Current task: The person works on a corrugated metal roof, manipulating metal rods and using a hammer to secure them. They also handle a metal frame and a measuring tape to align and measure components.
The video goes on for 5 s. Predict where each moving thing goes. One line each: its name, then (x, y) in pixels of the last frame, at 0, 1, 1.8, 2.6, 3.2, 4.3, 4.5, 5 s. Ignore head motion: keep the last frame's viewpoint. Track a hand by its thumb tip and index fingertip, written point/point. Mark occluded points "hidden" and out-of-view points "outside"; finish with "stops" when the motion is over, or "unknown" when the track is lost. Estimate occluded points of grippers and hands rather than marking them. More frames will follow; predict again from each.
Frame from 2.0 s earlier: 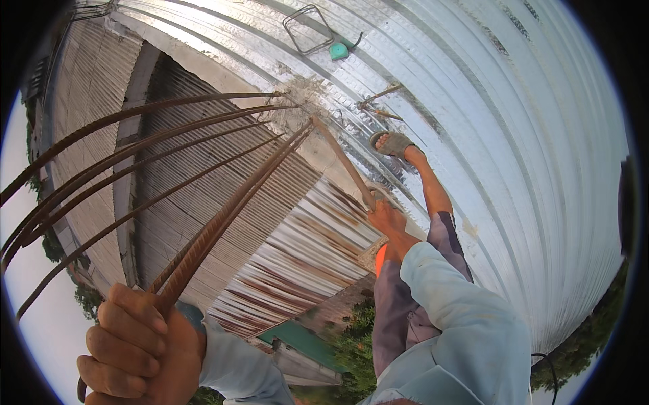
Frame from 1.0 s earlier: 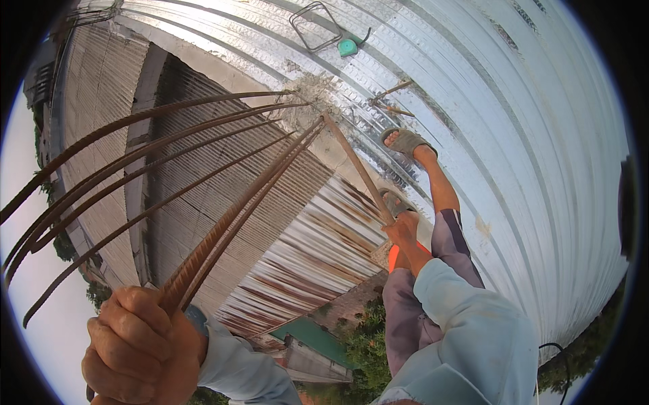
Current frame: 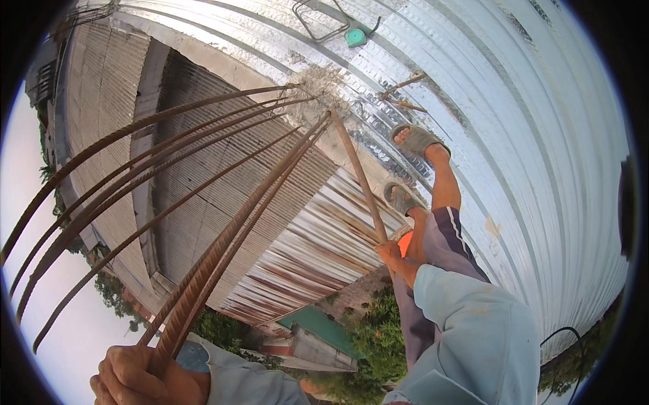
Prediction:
long rusty rebar bending bar: (363, 182) (377, 178) (408, 145) (388, 69) (385, 71) (398, 169) (383, 178) (375, 179)
rusty upright rebar rod: (233, 228) (234, 252) (228, 219) (259, 143) (291, 75) (221, 232) (225, 229) (218, 216)
right hand: (375, 247)/(382, 251) (405, 239)/(413, 235) (471, 180)/(472, 176) (446, 35)/(443, 34) (433, 34)/(431, 34) (442, 226)/(444, 221) (415, 240)/(420, 236) (401, 243)/(406, 238)

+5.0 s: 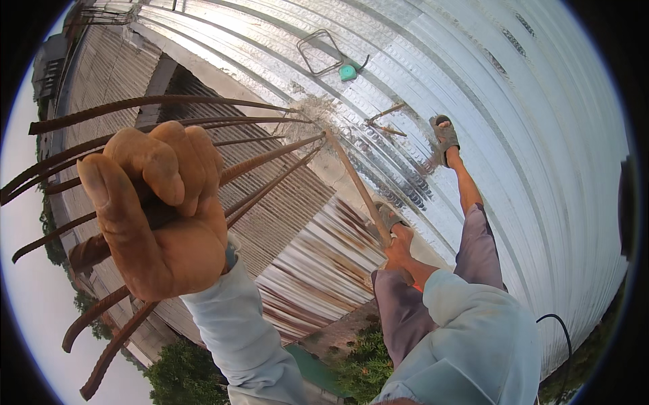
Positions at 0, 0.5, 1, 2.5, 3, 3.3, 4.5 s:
long rusty rebar bending bar: (360, 189) (370, 188) (367, 208) (352, 202) (355, 205) (403, 270) (365, 212)
rusty upright rebar rod: (248, 165) (228, 154) (228, 154) (228, 154) (228, 154) (228, 154) (204, 109)
left hand: (81, 184)/(161, 204) (366, 232)/(353, 228) (390, 220)/(389, 220) (368, 218)/(368, 215) (366, 222)/(364, 219) (261, 208)/(237, 194) (201, 186)/(214, 158)
right hand: (385, 246)/(390, 242) (391, 246)/(397, 237) (401, 275)/(405, 276) (376, 258)/(383, 244) (384, 253)/(389, 240) (382, 253)/(382, 240) (377, 249)/(382, 242)

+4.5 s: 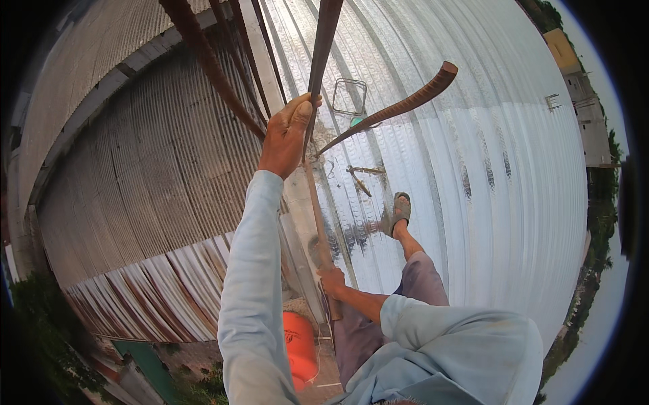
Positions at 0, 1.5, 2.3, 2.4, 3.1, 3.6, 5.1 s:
long rusty rebar bending bar: (321, 235) (325, 233) (317, 224) (313, 223) (313, 219) (322, 222) (324, 222)
rusty upright rebar rod: (318, 66) (321, 83) stops
rusty upright rebar rod: (396, 109) (396, 109) (359, 128) (353, 128) (363, 120) (370, 91) (374, 99)
left hand: (310, 102)/(314, 97) (320, 285)/(310, 289) (317, 276)/(311, 281) (316, 275)/(311, 281) (315, 273)/(312, 281) (332, 274)/(326, 278) (341, 276)/(332, 282)
right hand: (318, 271)/(323, 267) (356, 149)/(382, 123) (376, 90)/(359, 87) (377, 85)/(358, 81) (397, 24)/(363, 35) outside/(331, 20) outside/(378, 21)

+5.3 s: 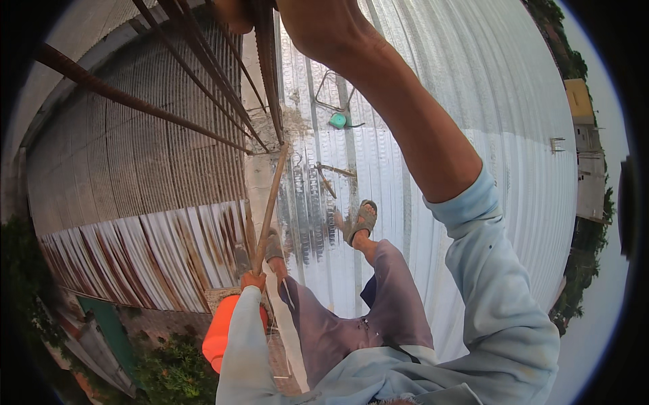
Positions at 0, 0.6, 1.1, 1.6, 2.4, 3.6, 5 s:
long rusty rebar bending bar: (270, 211) (284, 212) (304, 248) (459, 223) (452, 293) (446, 315) (451, 305)
rusty upright rebar rod: (269, 71) outside outside outside hidden hidden hidden
left hand: (265, 271)/(258, 274) (259, 266)/(250, 264) (255, 307)/(242, 300) (338, 291)/(323, 272) (489, 321)/(484, 307) (538, 231)/(534, 224) (526, 188)/(519, 186)

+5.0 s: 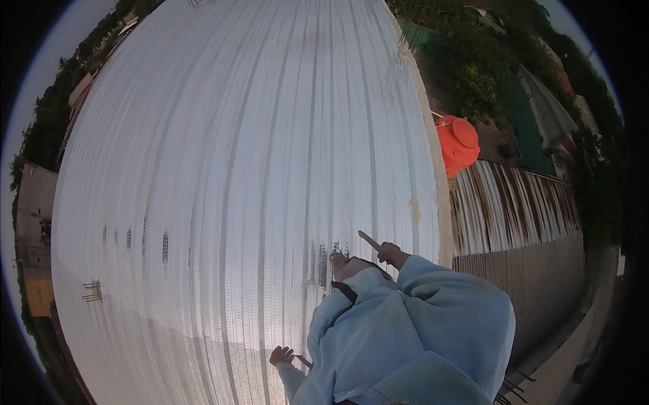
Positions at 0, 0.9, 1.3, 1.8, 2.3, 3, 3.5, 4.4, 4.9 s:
long rusty rebar bending bar: (375, 245) (287, 266) (232, 295) (264, 348) (347, 392) (339, 371) (345, 374) hidden hidden
rectangular rebar stirrup frame: (382, 369) (382, 369) (382, 369) (382, 369) (382, 369) (384, 366) (383, 373) (376, 266) (287, 252)
left hand: (276, 345)/(280, 342) (343, 383)/(345, 380) (369, 320)/(369, 317) (368, 336)/(368, 333) (384, 361)/(383, 359) (379, 362)/(385, 362) (378, 367)/(380, 367) (366, 269)/(363, 270) (289, 265)/(288, 267)
right hand: (381, 260)/(384, 255) (305, 245)/(300, 239) (236, 286)/(231, 283) (268, 344)/(260, 342) (334, 386)/(330, 387) (334, 369)/(332, 369) (331, 373)/(331, 374) (401, 370)/(401, 370) (432, 303)/(433, 301)

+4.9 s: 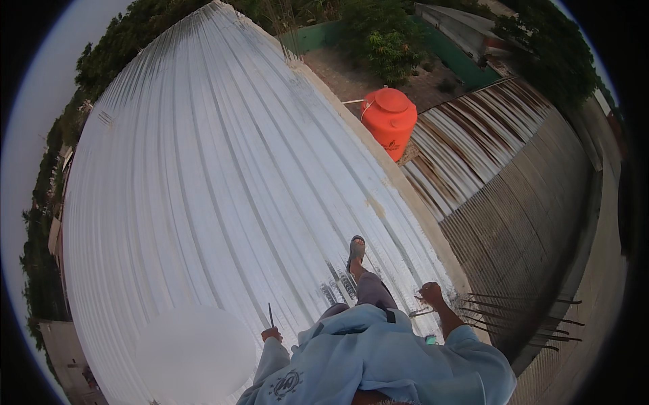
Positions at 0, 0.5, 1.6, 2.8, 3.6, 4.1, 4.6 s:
rectangular rebar stirrup frame: (271, 318) (269, 291) (235, 86) (242, 38) outside (269, 5) (272, 1)
left hand: (276, 328)/(277, 330) (264, 288)/(268, 290) (224, 86)/(225, 87) (230, 41)/(233, 45) outside/(259, 0) (264, 4)/(265, 5) (263, 3)/(265, 3)
right hand: (421, 291)/(421, 289) (389, 171)/(392, 172) (295, 88)/(295, 91) (246, 30)/(251, 30) outside outside outside

